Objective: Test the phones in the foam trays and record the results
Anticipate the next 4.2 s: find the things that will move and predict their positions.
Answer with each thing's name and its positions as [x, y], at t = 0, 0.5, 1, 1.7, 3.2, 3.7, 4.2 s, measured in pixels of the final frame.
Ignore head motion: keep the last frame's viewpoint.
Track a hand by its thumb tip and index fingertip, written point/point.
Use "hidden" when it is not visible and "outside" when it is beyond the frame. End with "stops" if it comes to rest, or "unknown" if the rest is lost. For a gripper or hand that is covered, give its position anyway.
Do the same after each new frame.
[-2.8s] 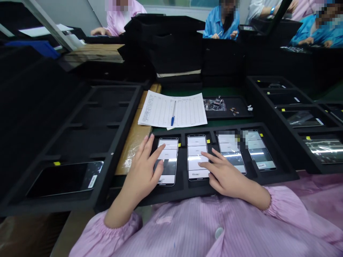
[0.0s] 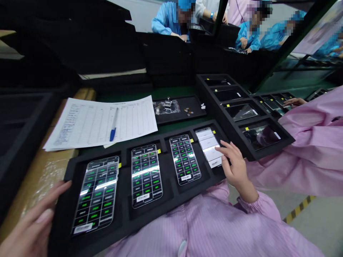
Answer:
smartphone with yellow tag: [98, 194] [98, 194] [98, 194] [98, 194] [60, 233] [64, 225] [68, 217]
smartphone with yellow tag: [210, 147] [210, 147] [210, 147] [210, 147] hidden [229, 143] [217, 151]
right hand: [223, 157]/[215, 150] [222, 150]/[216, 139] [203, 152]/[194, 145] [178, 164]/[167, 151] unknown

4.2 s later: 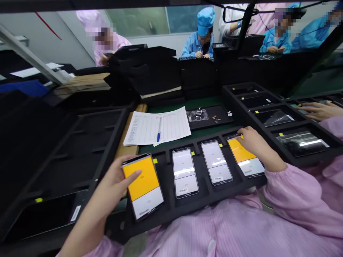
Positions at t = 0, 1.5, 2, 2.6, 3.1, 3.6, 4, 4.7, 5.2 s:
smartphone with yellow tag: [143, 186] [155, 183] stops

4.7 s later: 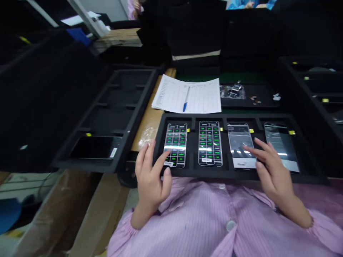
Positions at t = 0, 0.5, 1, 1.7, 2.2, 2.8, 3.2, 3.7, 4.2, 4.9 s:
smartphone with yellow tag: [175, 145] [175, 145] [180, 143] [177, 128] [196, 129] [189, 129] [171, 145] [177, 143] stops
smartphone with yellow tag: [210, 143] [210, 143] [210, 143] [210, 143] [210, 143] [210, 143] [210, 143] [213, 141] [220, 125] [215, 121]
small SIM card tray: hidden hidden hidden [242, 102] [219, 159] hidden hidden hidden hidden hidden
small SIM card tray: hidden hidden hidden hidden hidden hidden hidden [253, 115] [235, 157] hidden
left hand: [169, 168]/[172, 152] [166, 155]/[163, 139] [175, 138]/[163, 128] [179, 131]/[176, 123] [199, 130]/[193, 120] [195, 132]/[189, 121] [174, 141]/[171, 131] [216, 144]/[203, 127] [224, 130]/[212, 124] [224, 134]/[208, 124]
right hand: [255, 163]/[245, 149] [280, 151]/[273, 138] [287, 131]/[282, 124] [244, 104]/[239, 101] [217, 165]/[223, 167] [201, 159]/[212, 158] [254, 97]/[257, 99] [253, 110]/[253, 112] [238, 161]/[240, 164] [229, 161]/[231, 158]

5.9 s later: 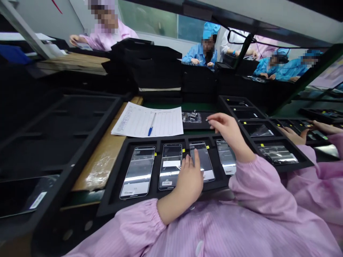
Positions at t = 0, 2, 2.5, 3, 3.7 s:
smartphone with yellow tag: [202, 161] [206, 160] [209, 163] stops
smartphone with yellow tag: [227, 157] [227, 157] [227, 157] [228, 150] [224, 131]
left hand: [201, 172]/[195, 152] [201, 158]/[199, 149] [228, 145]/[224, 146] [231, 143]/[229, 145] [207, 129]/[204, 125]

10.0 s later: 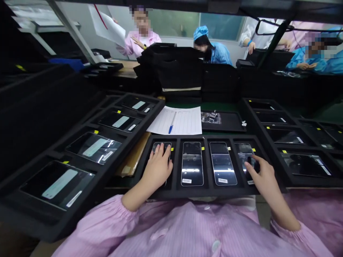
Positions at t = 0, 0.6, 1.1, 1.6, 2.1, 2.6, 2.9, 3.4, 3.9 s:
left hand: [168, 159]/[170, 146] [167, 154]/[173, 149] [198, 155]/[201, 143] [197, 156]/[198, 143] [181, 167]/[181, 153] [154, 165]/[159, 145] [154, 155]/[160, 146] [154, 158]/[160, 149] [152, 166]/[160, 159]
right hand: [246, 162]/[249, 157] [226, 167]/[224, 156] [224, 167]/[221, 160] [226, 168]/[223, 157] [222, 168]/[221, 155] [258, 158]/[250, 147] [234, 159]/[225, 150] [198, 158]/[189, 150] [205, 158]/[195, 151]

